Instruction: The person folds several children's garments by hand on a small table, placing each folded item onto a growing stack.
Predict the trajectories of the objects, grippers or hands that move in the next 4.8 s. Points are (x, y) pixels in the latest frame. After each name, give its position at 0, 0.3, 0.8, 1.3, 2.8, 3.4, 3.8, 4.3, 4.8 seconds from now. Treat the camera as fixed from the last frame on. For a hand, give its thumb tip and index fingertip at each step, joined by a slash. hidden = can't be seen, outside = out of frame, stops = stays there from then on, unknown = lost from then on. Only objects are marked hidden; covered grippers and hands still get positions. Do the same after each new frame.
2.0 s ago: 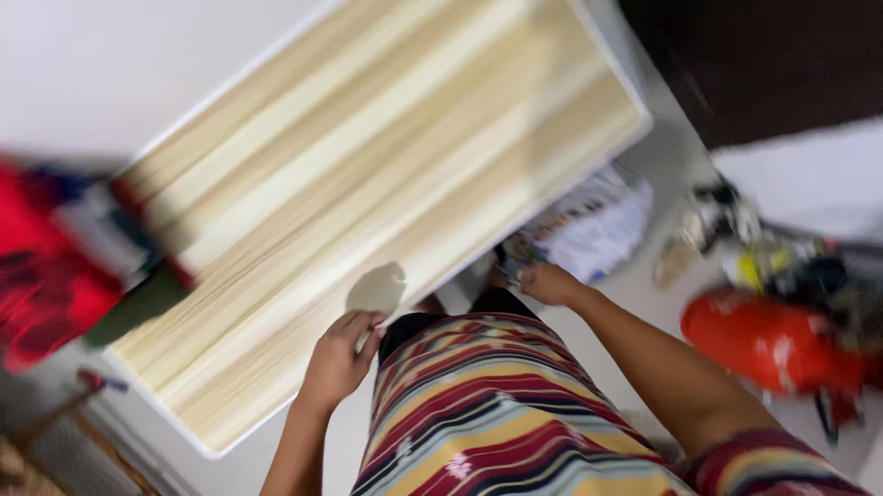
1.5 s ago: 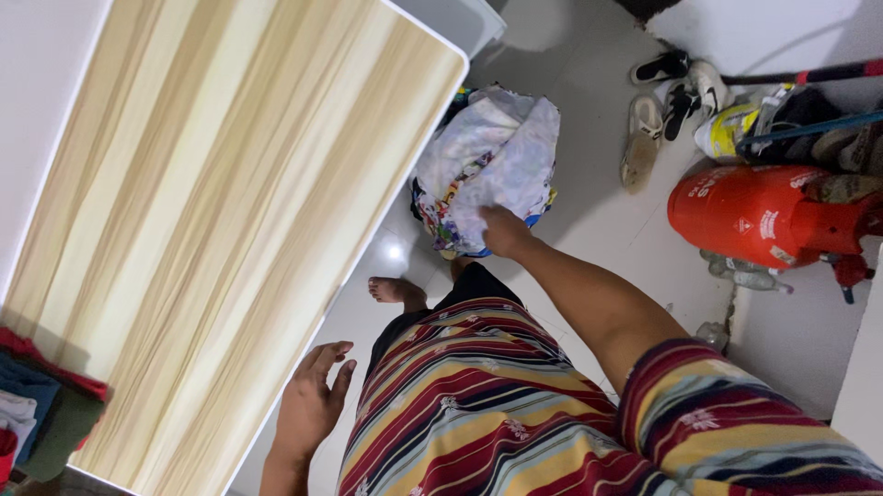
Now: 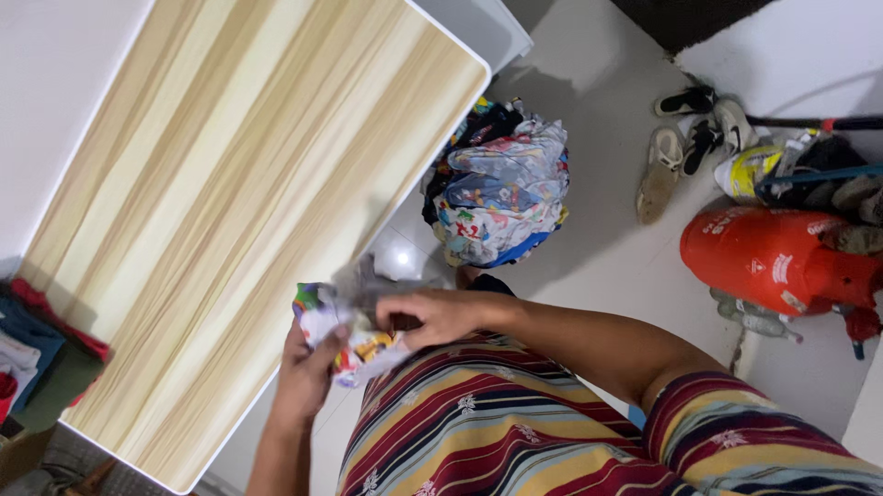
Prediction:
white cartoon-print children's shirt: (356, 331) (345, 318) (197, 283) (166, 189) (311, 174) (320, 176) (308, 178) (320, 173) (320, 181)
left hand: (347, 335)/(340, 310) (359, 462)/(369, 425) (48, 361)/(12, 359) (187, 342)/(172, 331) (339, 279)/(337, 294) (359, 302)/(338, 306) (338, 299)/(318, 286) (359, 312)/(355, 285) (348, 315)/(343, 304)
right hand: (398, 346)/(379, 332) (360, 313)/(337, 258) (323, 166)/(280, 125) (359, 227)/(314, 210) (446, 158)/(438, 145) (458, 161)/(442, 139) (467, 184)/(445, 166) (480, 163)/(461, 160) (486, 153)/(477, 150)

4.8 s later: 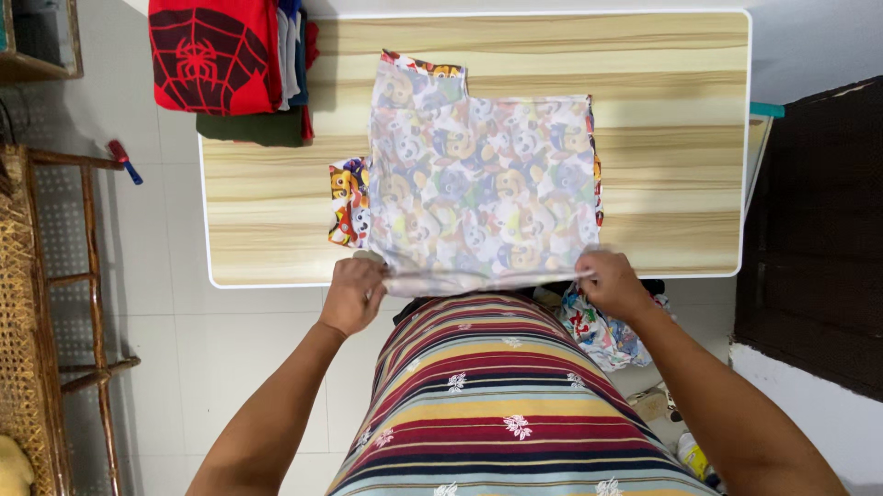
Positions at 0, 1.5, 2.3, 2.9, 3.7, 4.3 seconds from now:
white cartoon-print children's shirt: (479, 186) (480, 191) (475, 204) (471, 231) stops
left hand: (383, 287)/(389, 276) (417, 252)/(408, 221) (377, 165)/(364, 150) (389, 256)/(383, 226) (456, 276)/(455, 235) (466, 282)/(469, 241)
right hand: (584, 275)/(580, 268) (573, 240)/(574, 225) (575, 160)/(570, 148) (545, 250)/(543, 218) (569, 233)/(624, 220) (547, 239)/(571, 210)

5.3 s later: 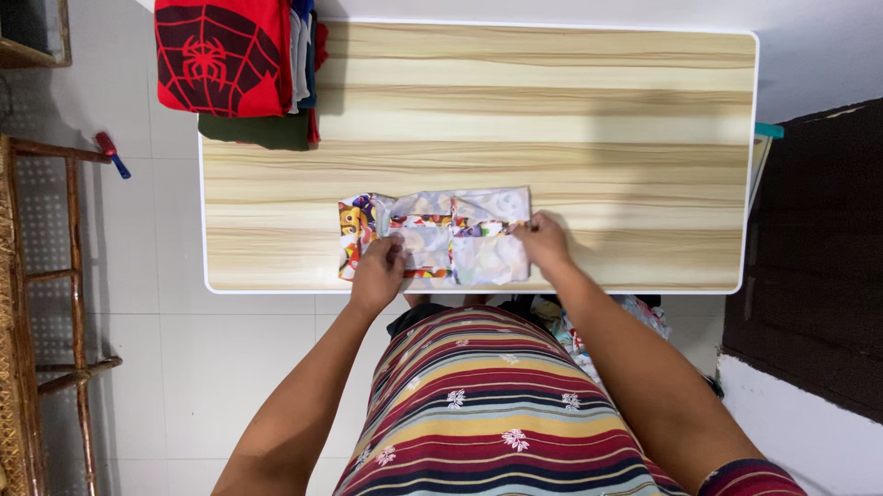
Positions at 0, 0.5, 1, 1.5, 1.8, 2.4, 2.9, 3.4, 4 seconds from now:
white cartoon-print children's shirt: (439, 238) (435, 242) (436, 245) (434, 241) (429, 238) (426, 236) (418, 245) (398, 237) (292, 105)
left hand: (400, 252)/(399, 243) (385, 226)/(412, 235) (411, 256)/(382, 242) (398, 277)/(390, 240) (414, 286)/(431, 263) (422, 264)/(419, 246) (397, 225)/(404, 220) (375, 246)/(367, 200) (246, 100)/(221, 56)
right hand: (513, 229)/(526, 236) (428, 241)/(437, 239) (471, 249)/(479, 235) (468, 263)/(471, 241) (466, 237)/(459, 200) (459, 238)/(465, 194) (438, 254)/(431, 235) (444, 270)/(444, 221) (342, 121)/(345, 65)

